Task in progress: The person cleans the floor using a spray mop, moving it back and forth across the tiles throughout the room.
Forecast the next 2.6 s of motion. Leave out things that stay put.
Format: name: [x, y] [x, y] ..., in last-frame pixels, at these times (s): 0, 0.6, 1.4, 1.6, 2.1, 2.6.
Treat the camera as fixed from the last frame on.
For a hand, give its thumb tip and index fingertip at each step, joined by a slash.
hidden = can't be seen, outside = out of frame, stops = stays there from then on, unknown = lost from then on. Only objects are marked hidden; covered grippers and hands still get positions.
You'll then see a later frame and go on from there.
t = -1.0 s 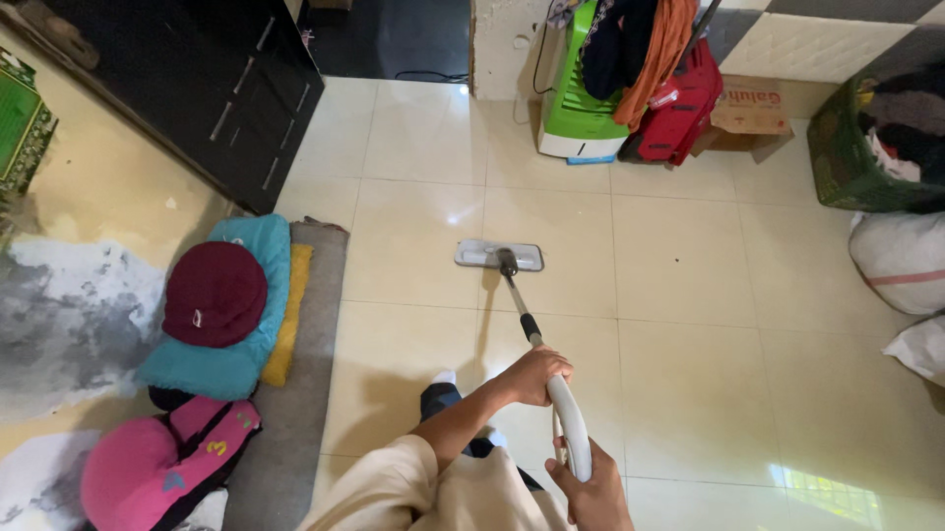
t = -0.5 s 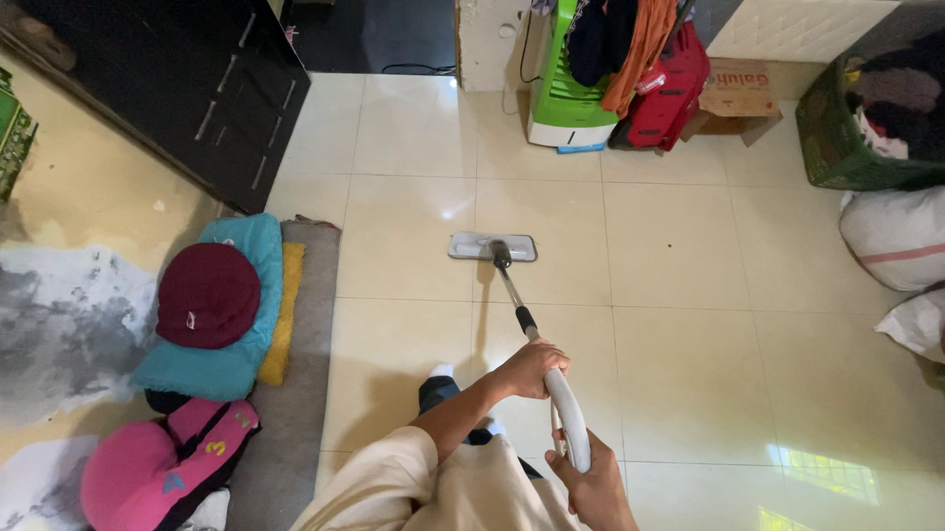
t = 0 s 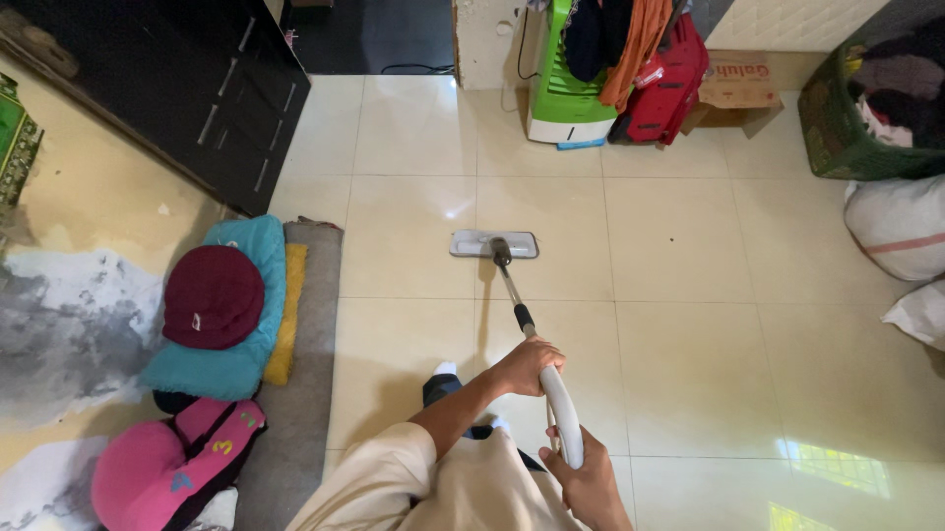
spray mop with flat grey head and white handle: [523, 316] [510, 325] [450, 420] [428, 453] [408, 469] [417, 416]
left hand: [545, 385]/[551, 376] [533, 397]/[536, 387] [473, 495]/[468, 485] [457, 530]/[449, 526] outside [435, 499]/[431, 490]
right hand: [543, 448]/[550, 436] [523, 455]/[536, 440] outside outside outside outside

